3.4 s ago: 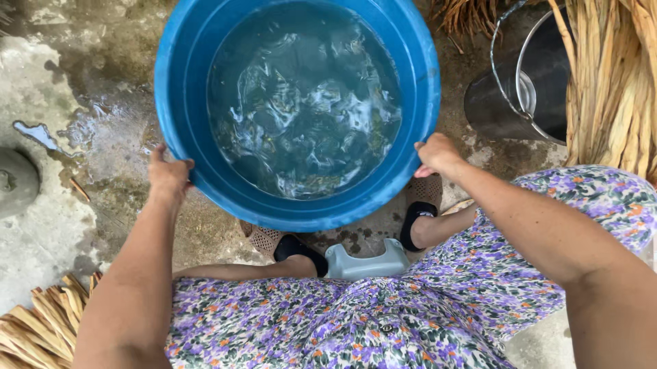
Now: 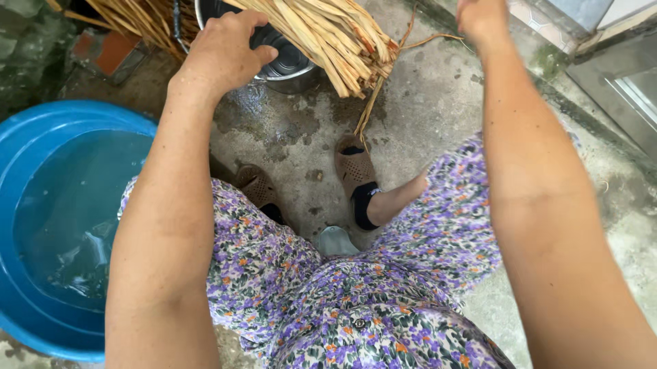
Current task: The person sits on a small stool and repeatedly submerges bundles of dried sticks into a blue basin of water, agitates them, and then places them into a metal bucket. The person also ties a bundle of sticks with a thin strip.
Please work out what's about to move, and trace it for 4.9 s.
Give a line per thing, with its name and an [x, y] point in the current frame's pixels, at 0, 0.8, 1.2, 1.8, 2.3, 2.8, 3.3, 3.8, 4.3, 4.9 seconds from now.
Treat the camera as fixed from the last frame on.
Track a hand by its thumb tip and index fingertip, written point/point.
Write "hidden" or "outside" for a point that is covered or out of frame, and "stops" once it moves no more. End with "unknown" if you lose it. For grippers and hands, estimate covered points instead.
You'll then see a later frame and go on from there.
thin dried tying strip: [436, 37] [436, 37] [434, 16] outside outside outside outside outside outside outside
left hand: [272, 53]/[260, 18] [255, 60]/[244, 22] [307, 17]/outside outside outside [261, 23]/[264, 22] [286, 27]/[295, 24] outside [291, 1]/outside [276, 34]/[279, 30]
right hand: [447, 8]/[446, 12] [380, 92]/[375, 102] outside outside outside unknown

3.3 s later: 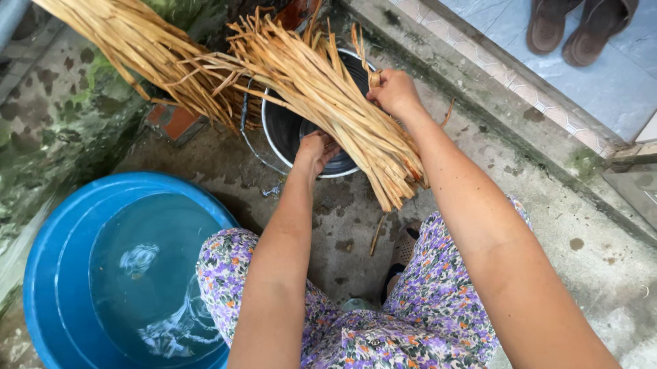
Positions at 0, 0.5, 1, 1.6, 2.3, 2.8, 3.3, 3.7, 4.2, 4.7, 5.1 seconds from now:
bundle of dried sticks: [326, 103] [326, 103] [326, 103] [326, 103] [330, 108] [332, 105] [332, 106] [334, 106] [341, 106] [350, 106] [352, 103]
thin dried tying strip: [368, 72] [373, 85] [380, 82] [378, 81] [340, 116] [350, 106] [360, 99] [353, 101] [360, 95] [348, 101] [355, 89]
left hand: [330, 131]/[338, 127] [337, 105]/[354, 105] [337, 108]/[353, 107] [321, 147]/[324, 142] [339, 125]/[333, 119] [350, 114]/[347, 102] [369, 127]/[359, 96] [369, 137]/[360, 101] [356, 130]/[364, 114] [359, 132]/[362, 115] [364, 126]/[365, 116]
right hand: [368, 93]/[374, 84] [367, 99]/[371, 101] [373, 94]/[373, 95] [382, 75]/[377, 74] [343, 126]/[341, 120] [349, 123]/[346, 113] [352, 112]/[350, 106] [346, 112]/[348, 107] [351, 103]/[346, 98] [349, 107]/[347, 102] [354, 95]/[353, 92]

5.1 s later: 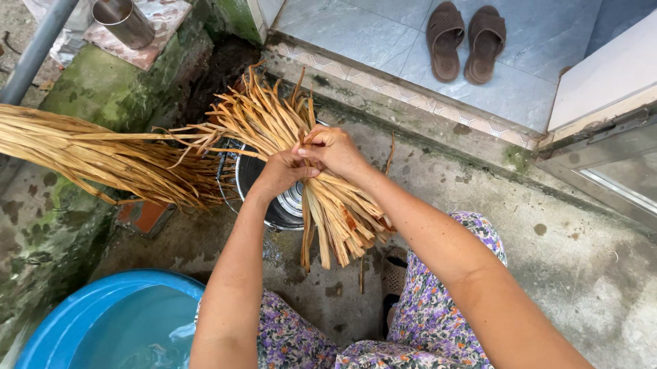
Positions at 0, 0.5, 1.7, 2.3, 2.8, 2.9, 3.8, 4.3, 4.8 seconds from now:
thin dried tying strip: [301, 146] [295, 156] [323, 160] [319, 162] [312, 169] [314, 165] [318, 165] [311, 172] [313, 168]
left hand: [316, 175]/[315, 167] [311, 177]/[312, 169] [323, 174]/[318, 171] [323, 173]/[315, 170] [318, 173]/[311, 170] [319, 172]/[313, 169] [317, 173]/[314, 167] [318, 183]/[313, 175] [316, 174]/[304, 158]
right hand: [298, 153]/[296, 150] [295, 160]/[294, 157] [327, 158]/[333, 156] [324, 150]/[333, 147] [311, 160]/[317, 167] [313, 152]/[320, 151] [321, 154]/[330, 150] [310, 180]/[315, 179] [317, 165]/[323, 163]

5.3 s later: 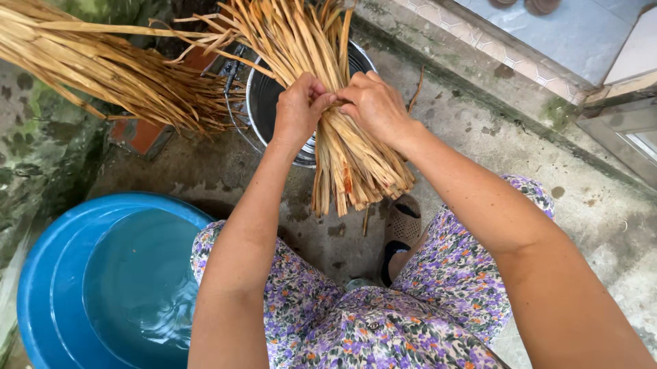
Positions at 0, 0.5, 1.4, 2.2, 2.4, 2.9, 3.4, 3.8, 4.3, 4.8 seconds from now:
bundle of dried sticks: [328, 100] [325, 100] [332, 102] [333, 102] [333, 104] [331, 105] [331, 106] [307, 76] [296, 74] [267, 55]
thin dried tying strip: [335, 101] [333, 101] [339, 105] [345, 105] [343, 107] [335, 109] [332, 103] [284, 43] [226, 65] hidden
left hand: [332, 96]/[318, 94] [330, 97]/[320, 95] [334, 104]/[328, 99] [340, 109]/[338, 104] [337, 113]/[334, 103] [329, 113]/[321, 101] [340, 124]/[328, 133] [275, 83]/[313, 77] [236, 91]/[281, 80] [174, 113]/[227, 141]
right hand: [343, 113]/[339, 99] [341, 108]/[342, 103] [345, 107]/[345, 107] [354, 105]/[352, 99] [352, 114]/[352, 106] [346, 103]/[342, 98] [352, 101]/[361, 119] [382, 54]/[360, 51] [360, 96]/[351, 66] [329, 37]/outside

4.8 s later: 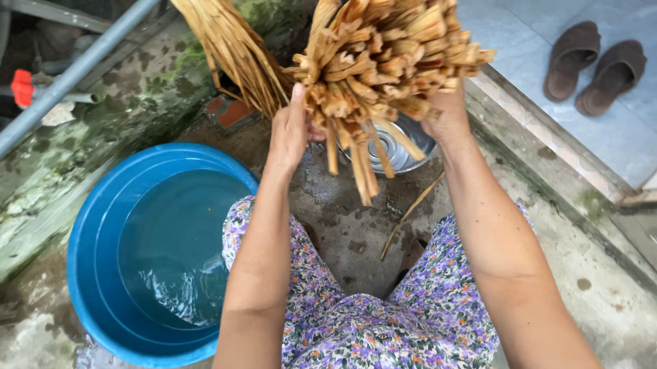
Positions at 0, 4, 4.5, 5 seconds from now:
bundle of dried sticks: [370, 67] [236, 34] outside outside
left hand: [296, 83]/[312, 123] outside [288, 29]/[283, 7] [367, 119]/[367, 102]
right hand: [417, 67]/[421, 42] [455, 104]/[450, 93] [501, 84]/[496, 76] unknown

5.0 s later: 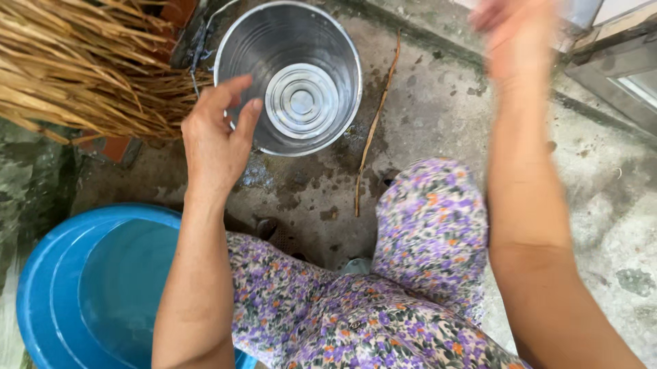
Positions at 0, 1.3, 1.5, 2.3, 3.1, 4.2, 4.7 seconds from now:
single long dried stalk: [377, 118] [451, 62] outside [103, 74] hidden [121, 155] [169, 125]
left hand: [254, 102]/[241, 77] [265, 93]/[261, 72] [313, 100]/[325, 92] [173, 43]/[180, 36] outside [183, 120]/[177, 112] [198, 110]/[188, 102]

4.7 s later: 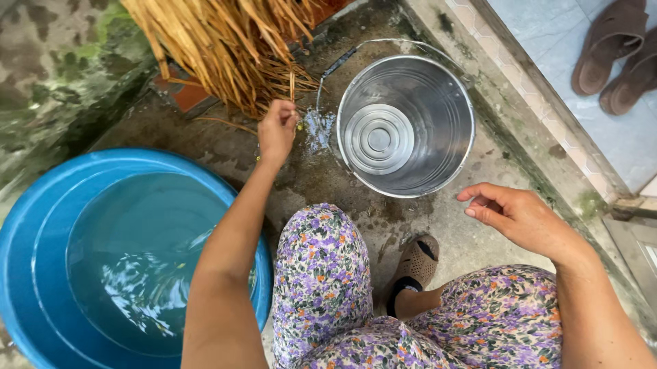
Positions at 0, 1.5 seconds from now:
single long dried stalk: [277, 121] [147, 260]
left hand: [296, 114]/[292, 104] [139, 252]/[129, 245]
right hand: [469, 210]/[461, 198] [431, 186]/[425, 176]

